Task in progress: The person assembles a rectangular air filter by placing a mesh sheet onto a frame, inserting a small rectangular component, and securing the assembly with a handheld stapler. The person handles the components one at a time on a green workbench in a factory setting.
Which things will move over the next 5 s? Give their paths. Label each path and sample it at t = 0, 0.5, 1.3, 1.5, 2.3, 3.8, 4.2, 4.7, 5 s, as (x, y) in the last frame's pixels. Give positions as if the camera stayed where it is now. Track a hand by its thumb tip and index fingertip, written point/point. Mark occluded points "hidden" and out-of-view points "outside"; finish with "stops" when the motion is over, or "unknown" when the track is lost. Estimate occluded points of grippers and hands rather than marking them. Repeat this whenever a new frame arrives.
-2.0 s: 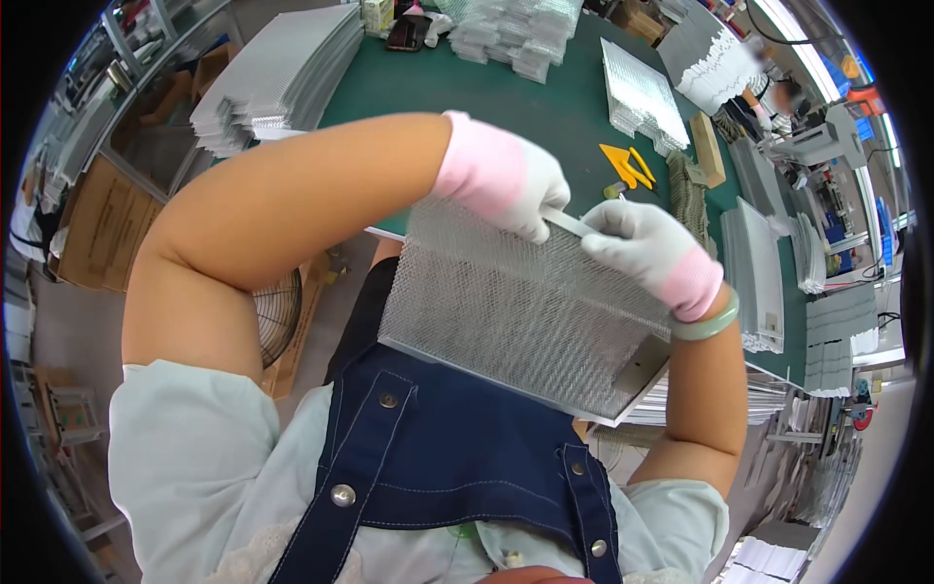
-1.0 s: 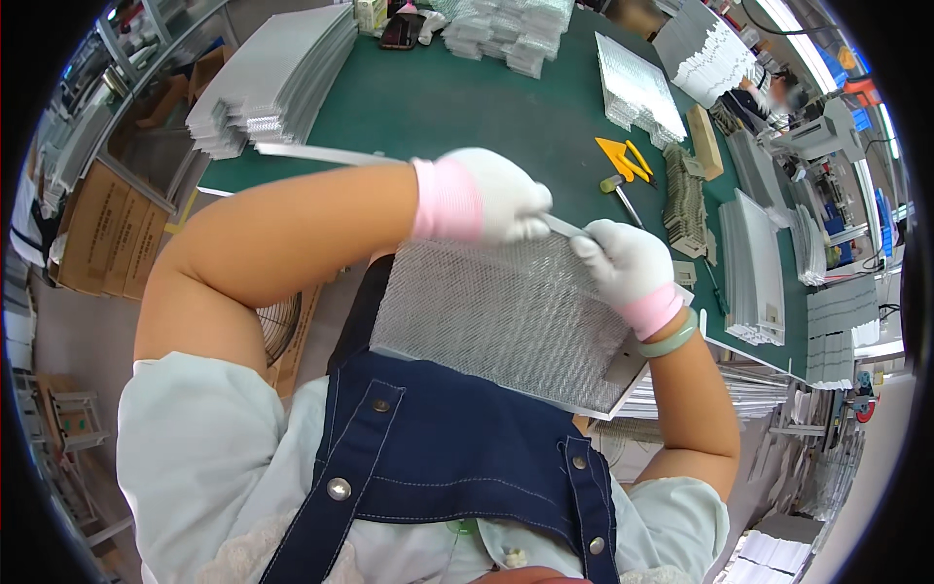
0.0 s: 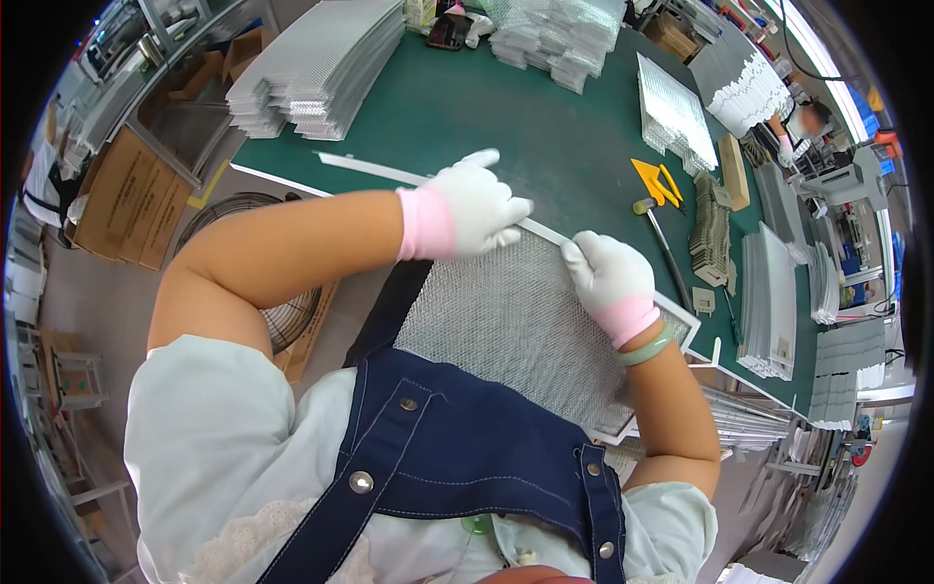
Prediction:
aluminium-framed mesh air filter: (518, 328) (668, 158) (582, 338) (663, 195) (655, 153) (641, 153) (612, 214) (560, 265) (560, 274)
left hand: (506, 241)/(509, 215) (607, 171)/(599, 153) (521, 241)/(535, 229) (531, 223)/(536, 209) (647, 77)/(652, 65) (636, 95)/(639, 79) (560, 202)/(577, 190) (506, 296)/(517, 283) (504, 307)/(512, 297)
right hand: (565, 247)/(582, 256) (745, 228)/(731, 228) (605, 285)/(597, 262) (606, 270)/(614, 253) (746, 170)/(737, 160) (689, 209)/(675, 211) (707, 215)/(696, 237) (635, 220)/(642, 238) (637, 233)/(638, 243)

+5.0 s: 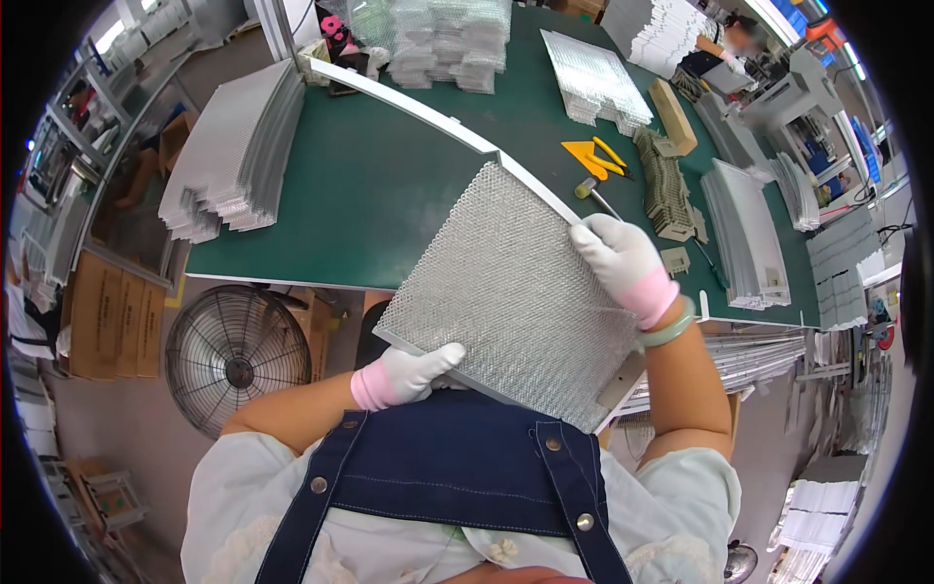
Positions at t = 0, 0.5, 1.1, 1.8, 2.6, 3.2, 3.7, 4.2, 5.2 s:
aluminium-framed mesh air filter: (508, 296) (507, 299) (516, 297) (491, 327) (471, 341) (480, 337) (477, 334) (475, 339) (536, 154)
left hand: (462, 346)/(472, 329) (465, 353)/(478, 329) (471, 371)/(486, 343) (473, 234)/(467, 227) (462, 249)/(472, 236) (469, 250)/(477, 239) (468, 239)/(476, 234) (453, 228)/(454, 200) (498, 81)/(480, 68)
right hand: (574, 231)/(580, 238) (545, 203)/(557, 212) (540, 198)/(535, 209) (503, 218)/(515, 226) (501, 242)/(499, 213) (511, 237)/(507, 225) (503, 233)/(496, 211) (483, 241)/(481, 214) (670, 155)/(667, 146)

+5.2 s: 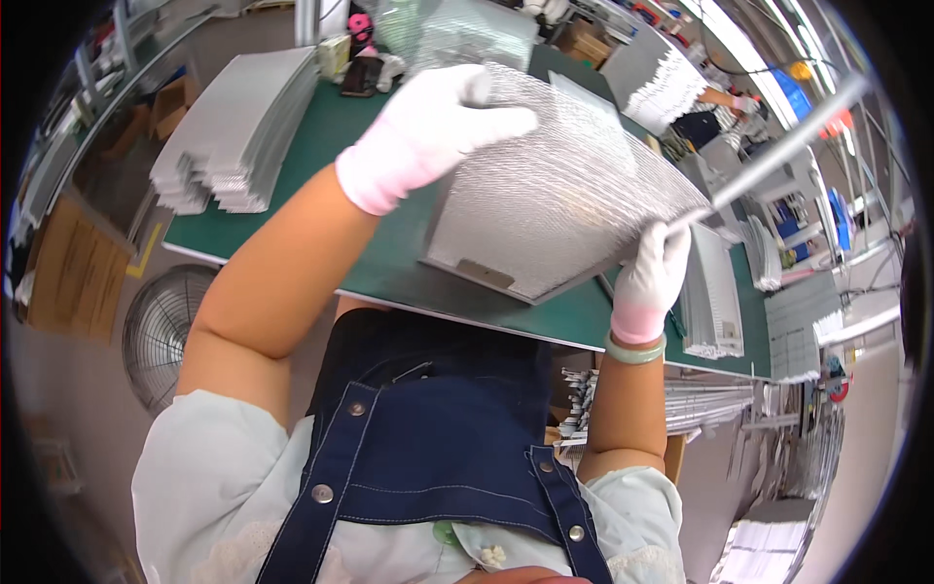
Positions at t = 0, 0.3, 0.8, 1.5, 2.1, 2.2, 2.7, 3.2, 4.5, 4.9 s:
aluminium-framed mesh air filter: (547, 197) (560, 201) (558, 197) (526, 288) (540, 285) (537, 284) (532, 287) (534, 290) (521, 174) (533, 171)
small mallet with black handle: (607, 267) (607, 267) (607, 267) (607, 267) (607, 267) (607, 267) (607, 267) (607, 267) (607, 267) (631, 246)
left hand: (540, 128)/(521, 110) (535, 139)/(536, 120) (534, 132)/(522, 119) (530, 215)/(528, 209) (545, 194)/(549, 168) (558, 200)/(558, 163) (541, 212)/(550, 173) (553, 215)/(551, 184) (585, 293)/(577, 250) (588, 278)/(586, 246)
right hand: (661, 216)/(659, 207) (691, 197)/(679, 189) (646, 202)/(677, 150) (605, 248)/(601, 221) (619, 260)/(618, 235) (622, 260)/(622, 234) (619, 266)/(620, 238) (617, 271)/(626, 245) (569, 283)/(583, 255) (620, 273)/(630, 262)

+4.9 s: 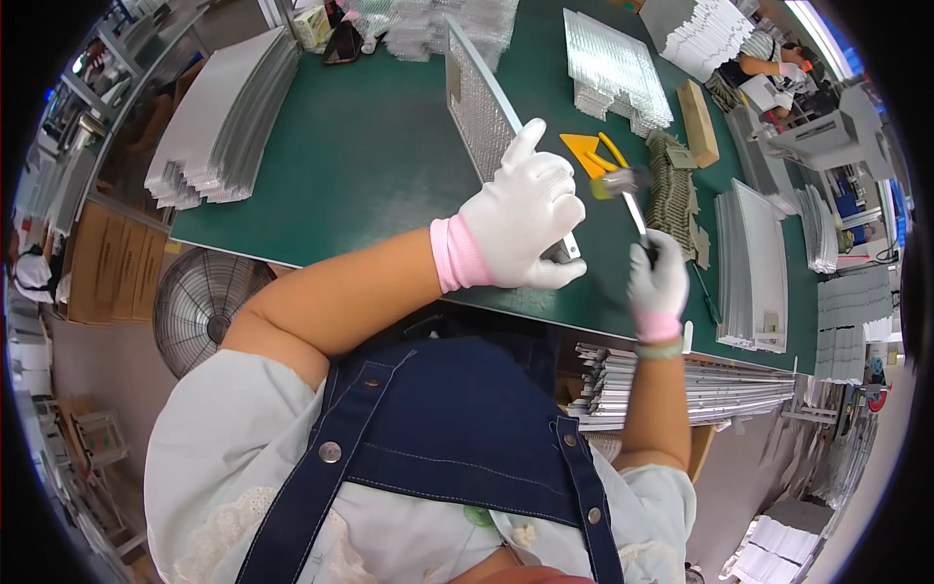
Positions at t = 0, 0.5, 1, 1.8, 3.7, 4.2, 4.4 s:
aluminium-framed mesh air filter: (489, 128) (486, 132) (504, 116) (519, 138) (474, 184) (458, 224) (609, 328)
small mallet with black handle: (636, 219) (689, 268) (643, 245) stops
orange and grey auto-feed screw gun: (835, 134) (835, 134) (835, 134) (796, 157) (755, 152) (781, 200) (786, 225)
left hand: (570, 261)/(562, 222) (566, 265)/(556, 228) (578, 261)/(568, 229) (627, 251)/(622, 225) (555, 302)/(573, 268) (423, 112)/(406, 101) (570, 264)/(564, 234)
right hand: (634, 247)/(647, 235) (702, 295)/(704, 246) (760, 187)/(752, 184) unknown

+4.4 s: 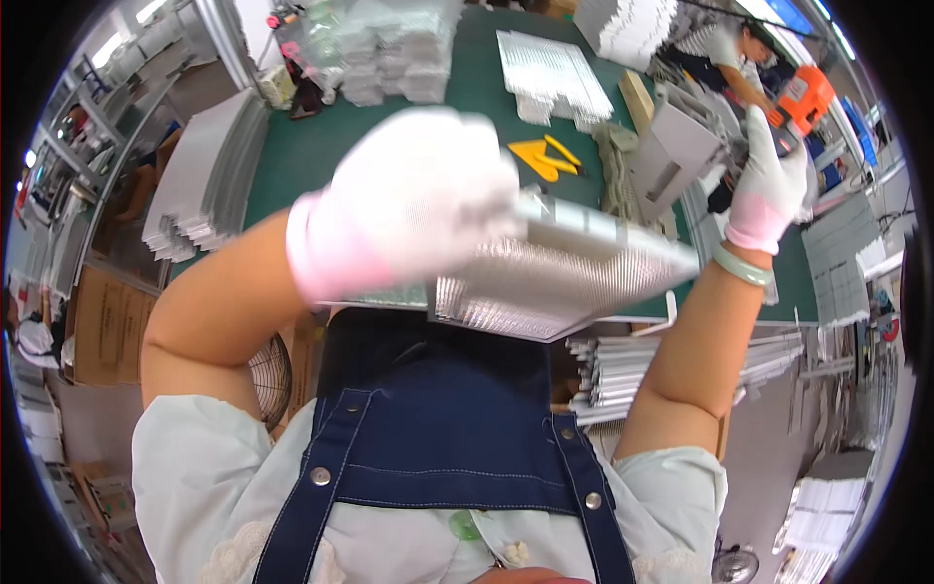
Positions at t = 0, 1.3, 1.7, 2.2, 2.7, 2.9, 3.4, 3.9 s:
aluminium-framed mesh air filter: (547, 277) (577, 299) (582, 306) (579, 303) (584, 292) (582, 295) stops
orange and grey auto-feed screw gun: (708, 146) (674, 114) (671, 133) (645, 132) (624, 116) (702, 117) (703, 127) (636, 130)
left hand: (496, 230)/(481, 205) (559, 256)/(551, 239) (573, 264)/(560, 249) (576, 265)/(583, 247) (572, 254)/(588, 237) (562, 268)/(566, 252) (573, 257)/(563, 240) (572, 266)/(568, 253)
right hand: (755, 107)/(765, 111) (826, 66)/(804, 26) (763, 68)/(740, 24) (699, 75)/(689, 34) (722, 45)/(700, 4) (801, 56)/(790, 23) (796, 112)/(790, 86) (703, 68)/(688, 43)

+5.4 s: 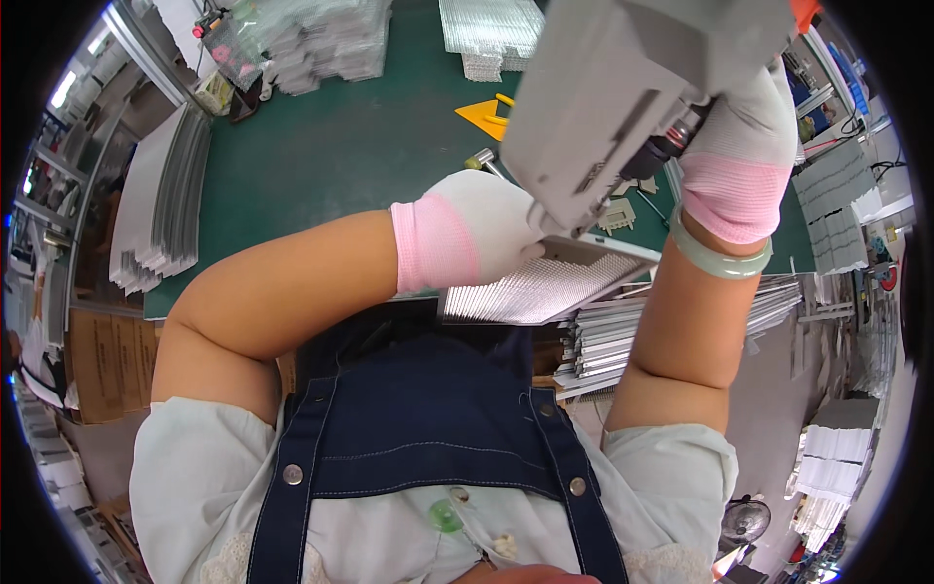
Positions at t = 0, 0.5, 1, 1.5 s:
aluminium-framed mesh air filter: (549, 282) (584, 131) (741, 183) (736, 216)
orange and grey auto-feed screw gun: (620, 95) (688, 90) (729, 91) (756, 93)
left hand: (538, 242)/(543, 227) (448, 127)/(495, 50) (411, 279)/(421, 229) (386, 279)/(387, 239)
right hand: (747, 26)/outside (738, 188)/(725, 138) (778, 248)/(770, 239) (714, 207)/(737, 192)

